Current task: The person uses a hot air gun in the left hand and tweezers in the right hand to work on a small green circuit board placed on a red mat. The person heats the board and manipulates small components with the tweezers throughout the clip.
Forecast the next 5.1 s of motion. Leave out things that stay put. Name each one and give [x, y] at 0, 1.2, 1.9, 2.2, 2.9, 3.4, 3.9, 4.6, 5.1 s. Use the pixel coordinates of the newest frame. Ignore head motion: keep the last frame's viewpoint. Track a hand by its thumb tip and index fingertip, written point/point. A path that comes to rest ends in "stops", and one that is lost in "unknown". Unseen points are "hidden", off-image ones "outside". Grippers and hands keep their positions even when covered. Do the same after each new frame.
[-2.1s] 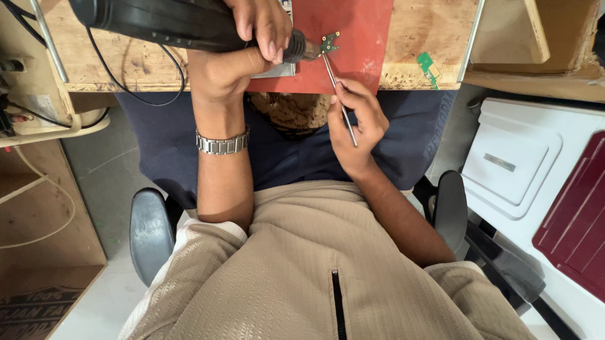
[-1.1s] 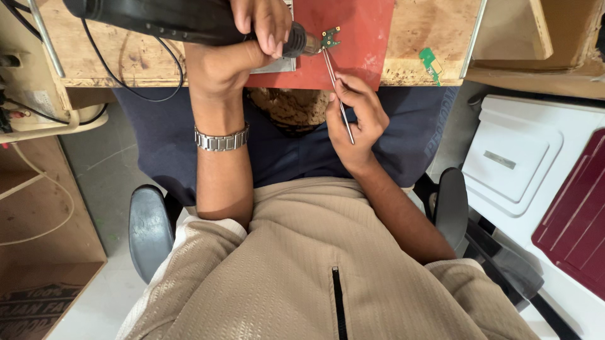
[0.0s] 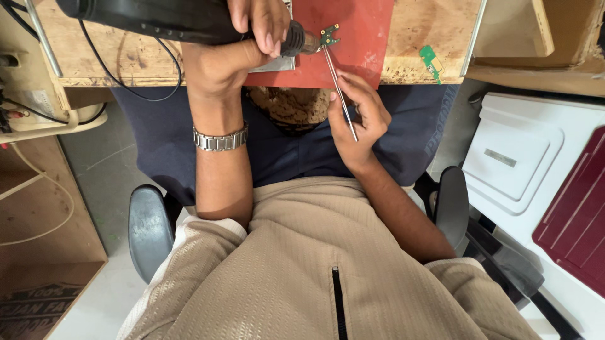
metal tweezers: [340, 93] [335, 94] [341, 92] [341, 94] [344, 93] [342, 92] [342, 88] [371, 78] [358, 89]
small dark green circuit board: [326, 37] [326, 37] [326, 37] [326, 37] [326, 37] [326, 37] [326, 33] [325, 43] [315, 50]
right hand: [334, 91]/[341, 80] [331, 93]/[337, 91] [336, 90]/[343, 81] [336, 91]/[343, 83] [338, 90]/[345, 84] [336, 91]/[343, 82] [337, 85]/[341, 71] [372, 71]/[366, 66] [353, 82]/[349, 75]

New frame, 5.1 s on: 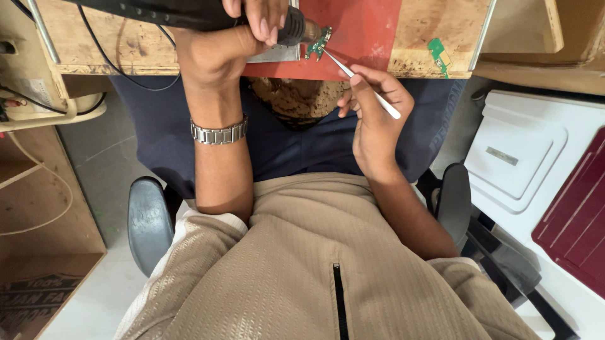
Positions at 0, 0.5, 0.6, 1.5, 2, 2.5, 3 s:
black hot air gun: [175, 6] [179, 7] [179, 7] [183, 12] [189, 15] stops
metal tweezers: [362, 84] [357, 89] [358, 90] [348, 96] [347, 94] [332, 96] [337, 96]
right hand: [357, 77]/[354, 70] [350, 84]/[352, 73] [351, 84]/[354, 73] [342, 92]/[346, 80] [341, 89]/[345, 79] [326, 94]/[330, 83] [333, 93]/[342, 76]

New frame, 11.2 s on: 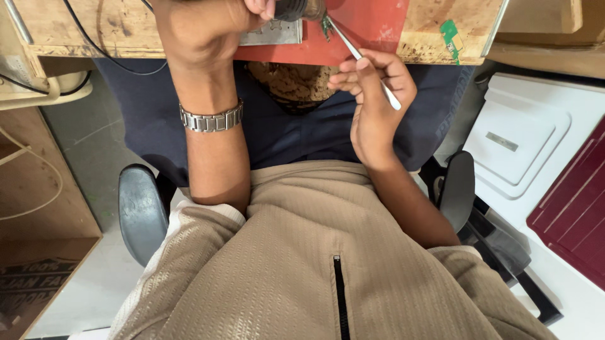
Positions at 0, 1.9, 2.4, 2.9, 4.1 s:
metal tweezers: [364, 63] [394, 54] [366, 76] [362, 75] [355, 70]
small dark green circuit board: [326, 24] [326, 24] [334, 15] [335, 5] [335, 5]
right hand: [366, 60]/[360, 55] [398, 57]/[393, 44] [359, 71]/[358, 63] [356, 70]/[360, 65] [347, 66]/[354, 60]

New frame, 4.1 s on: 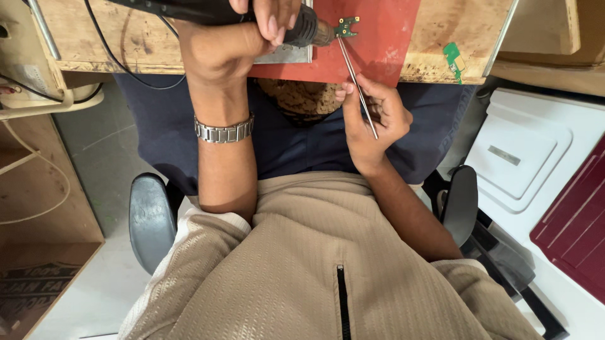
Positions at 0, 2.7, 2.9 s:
black hot air gun: [194, 5] [300, 30] [300, 30]
left hand: [272, 41]/[240, 8] [269, 36]/[261, 30] [264, 33]/[262, 28]

